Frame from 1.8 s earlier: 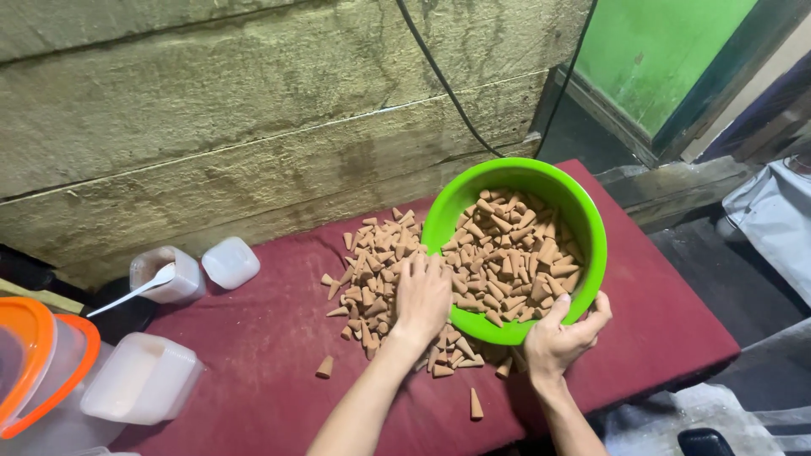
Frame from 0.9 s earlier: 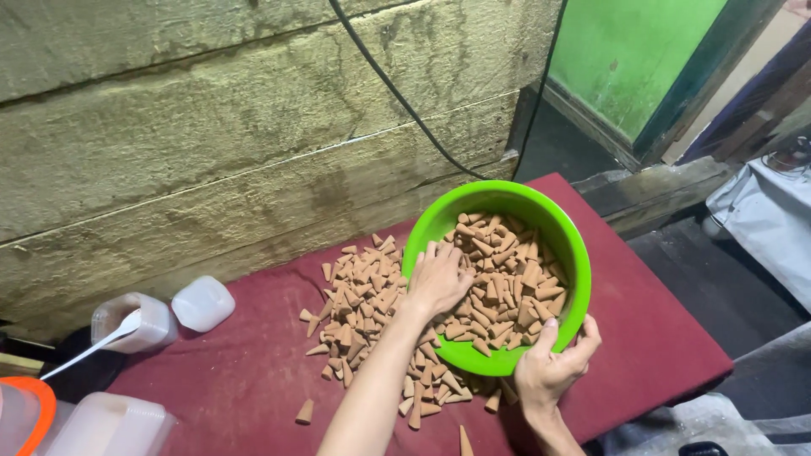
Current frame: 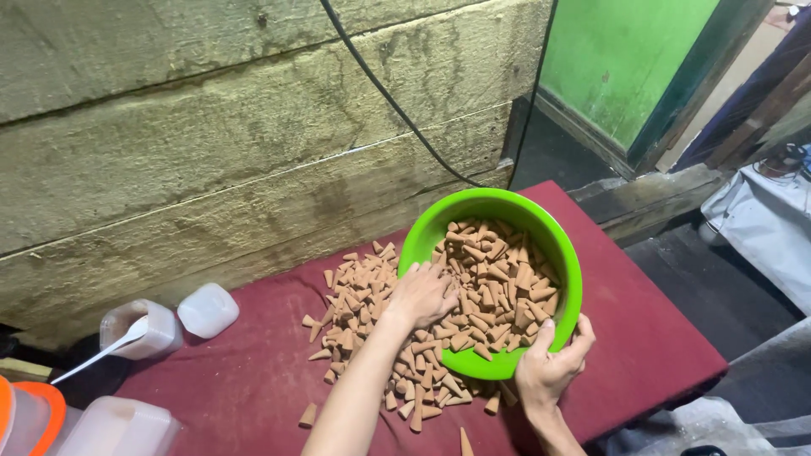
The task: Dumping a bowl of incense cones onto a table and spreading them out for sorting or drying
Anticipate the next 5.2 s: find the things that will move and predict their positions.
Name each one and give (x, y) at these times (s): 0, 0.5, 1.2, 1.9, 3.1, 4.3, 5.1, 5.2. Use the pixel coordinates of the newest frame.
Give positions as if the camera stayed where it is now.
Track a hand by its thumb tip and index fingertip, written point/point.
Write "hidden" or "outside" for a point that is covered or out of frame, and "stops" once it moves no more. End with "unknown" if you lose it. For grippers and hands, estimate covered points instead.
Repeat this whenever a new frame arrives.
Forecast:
green plastic bowl: (489, 284) (501, 285) (516, 283) (518, 283) (567, 234) (568, 244) stops
pile of brown incense cones: (375, 329) (386, 331) (390, 337) (383, 329) (386, 328) (386, 337) stops
left hand: (460, 291)/(449, 283) (418, 290)/(403, 286) (409, 304)/(399, 277) (483, 372)/(450, 342) (477, 356)/(457, 327) (455, 443)/(448, 398) (423, 424)/(416, 412) (417, 421)/(410, 409)
right hand: (552, 325)/(578, 317) (557, 329)/(585, 323) (569, 328)/(595, 323) (550, 332)/(572, 317) (579, 282)/(603, 276) (459, 412)/(470, 369) (441, 425)/(451, 388) (444, 422)/(454, 389)

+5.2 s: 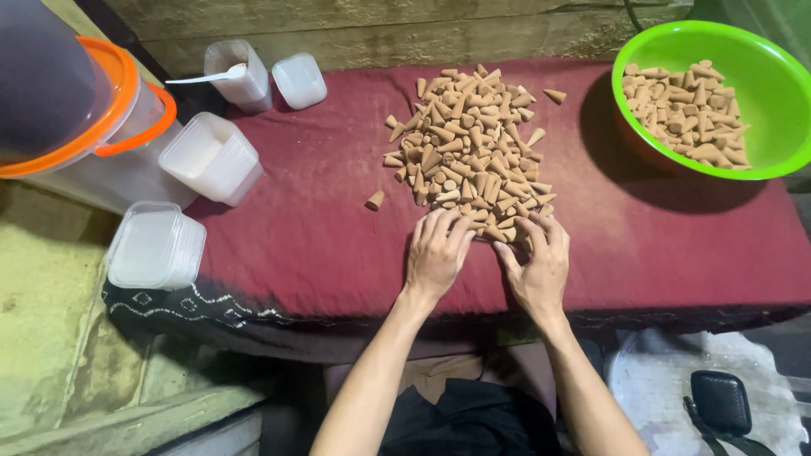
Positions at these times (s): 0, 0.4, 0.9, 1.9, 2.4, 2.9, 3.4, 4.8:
brown incense cone: hidden hidden hidden hidden hidden (435, 186) (408, 191) (412, 186)
left hand: (473, 234)/(470, 221) (483, 240)/(468, 220) (447, 215)/(400, 191) (444, 219)/(426, 188) (451, 206)/(448, 196) (433, 195)/(429, 185) (404, 188)/(404, 181) (422, 197)/(415, 183)
right hand: (496, 245)/(517, 219) (512, 238)/(530, 220) (489, 244)/(524, 207) (493, 235)/(521, 209) (466, 215)/(494, 170) (478, 208)/(503, 172) (475, 212)/(493, 180) (503, 187)/(504, 190)

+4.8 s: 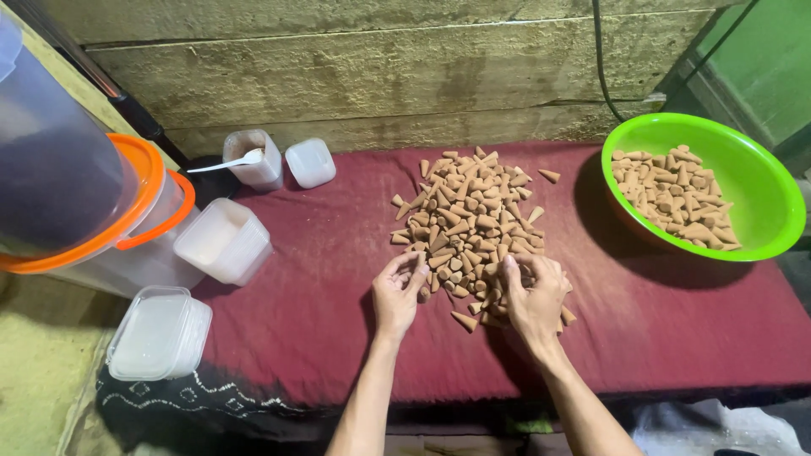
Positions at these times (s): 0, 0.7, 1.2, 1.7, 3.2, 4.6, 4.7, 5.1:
pile of brown incense cones: (474, 231) (475, 229) (488, 217) stops
small square translucent container: (310, 163) (310, 163) (310, 163) (310, 163) (310, 163) (289, 157) stops
brown incense cone: hidden hidden (396, 254) (316, 220) (286, 204) stops
brown incense cone: (417, 257) (425, 269) (340, 260) (294, 245) (296, 231) hidden hidden hidden
left hand: (427, 268)/(419, 254) (434, 273)/(426, 261) (345, 264)/(339, 252) (298, 244)/(292, 235) (297, 232)/(296, 227) (305, 237)/(300, 232) stops
right hand: (507, 260)/(508, 263) (479, 262)/(477, 262) (397, 238)/(389, 236) (314, 213)/(308, 203) (299, 196)/(299, 186) (264, 178)/(283, 144) (262, 176)/(281, 143) (257, 173)/(280, 144)

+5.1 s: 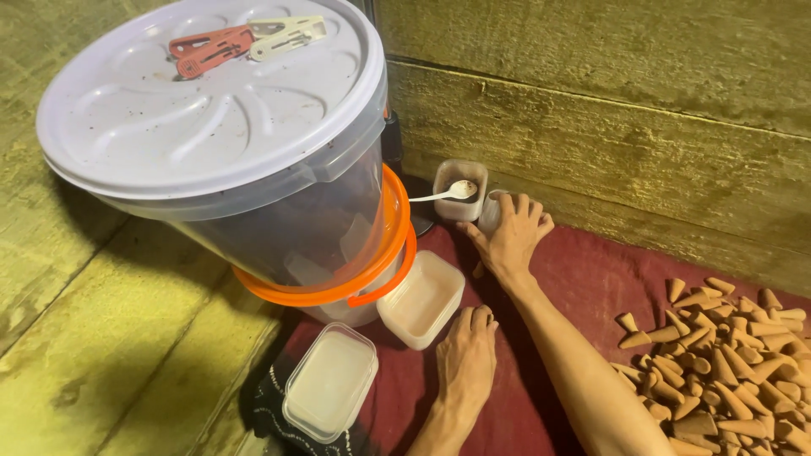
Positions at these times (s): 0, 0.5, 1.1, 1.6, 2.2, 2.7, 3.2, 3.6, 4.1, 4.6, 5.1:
small square translucent container: (497, 212) (507, 221) (505, 219) (503, 222) (498, 182) (464, 170) stops
left hand: (495, 324)/(490, 316) (495, 326)/(490, 322) (495, 326)/(490, 320) (494, 326)/(490, 323) (496, 323)/(494, 316) (499, 314)/(496, 299) (494, 318)/(488, 297) (481, 319)/(478, 310) (487, 327)/(486, 316) (408, 420)/(408, 403) (367, 431)/(293, 427)
right hand: (460, 223)/(496, 198) (495, 243)/(515, 217) (490, 247)/(519, 226) (488, 249)/(517, 230) (482, 215)/(519, 189) (452, 208)/(483, 163) (502, 292)/(498, 271) (468, 271)/(476, 265) (485, 293)/(471, 259) (411, 369)/(470, 261) (401, 376)/(447, 285)

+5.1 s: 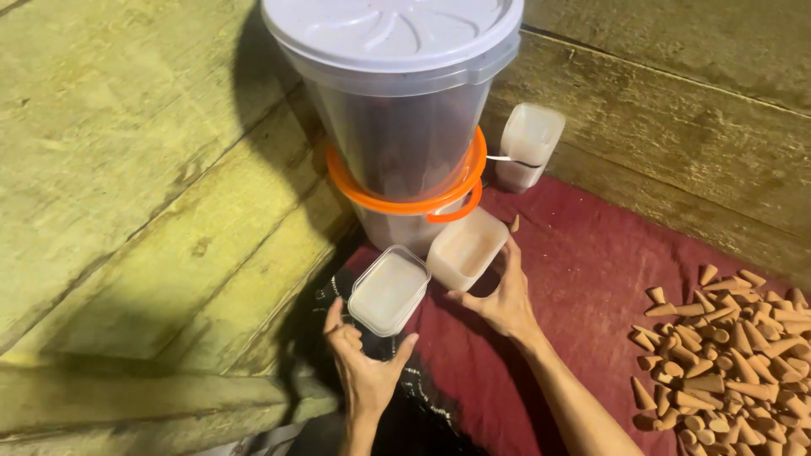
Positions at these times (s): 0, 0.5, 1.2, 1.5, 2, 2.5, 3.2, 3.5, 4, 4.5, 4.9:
open translucent plastic tub: (468, 250) (468, 252) (472, 265) (470, 253) (468, 251) stops
brown incense cone: (514, 223) (514, 223) (514, 223) (514, 223) (514, 223) (514, 223) (523, 203) stops
brown incense cone: hidden hidden hidden hidden hidden hidden hidden hidden (516, 294) (548, 265) hidden
left hand: (413, 336)/(353, 321) (400, 330)/(353, 318) (396, 336)/(361, 350) (398, 337)/(357, 345) (397, 331)/(363, 356) (498, 347)/(498, 356) (527, 297)/(527, 285) (523, 295)/(522, 285) (513, 297)/(516, 285) (542, 273)/(550, 258) (535, 235)/(515, 198)
right hand: (450, 297)/(501, 229) (449, 301)/(503, 230) (454, 318)/(509, 245) (453, 303)/(507, 233) (453, 300)/(504, 231) (529, 265)/(543, 235) (517, 208)/(525, 206) (513, 205)/(521, 203) (534, 231)/(532, 212) (551, 272)/(552, 253) (545, 209)/(546, 199)

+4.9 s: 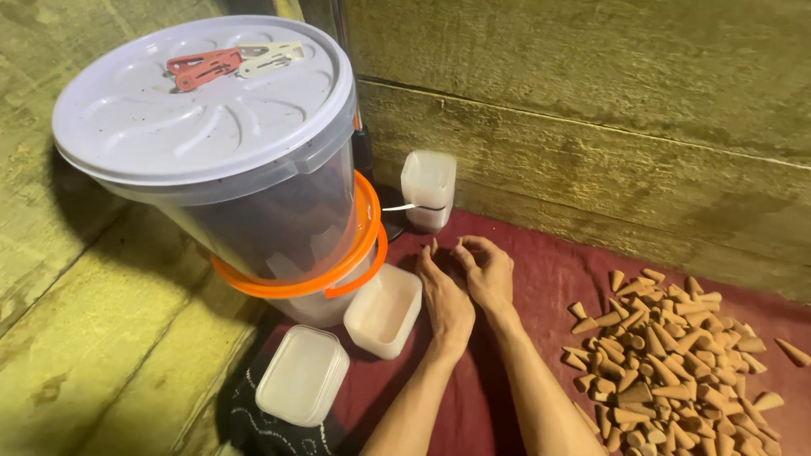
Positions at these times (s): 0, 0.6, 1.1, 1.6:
left hand: (455, 275)/(427, 243) (437, 251)/(431, 239) stops

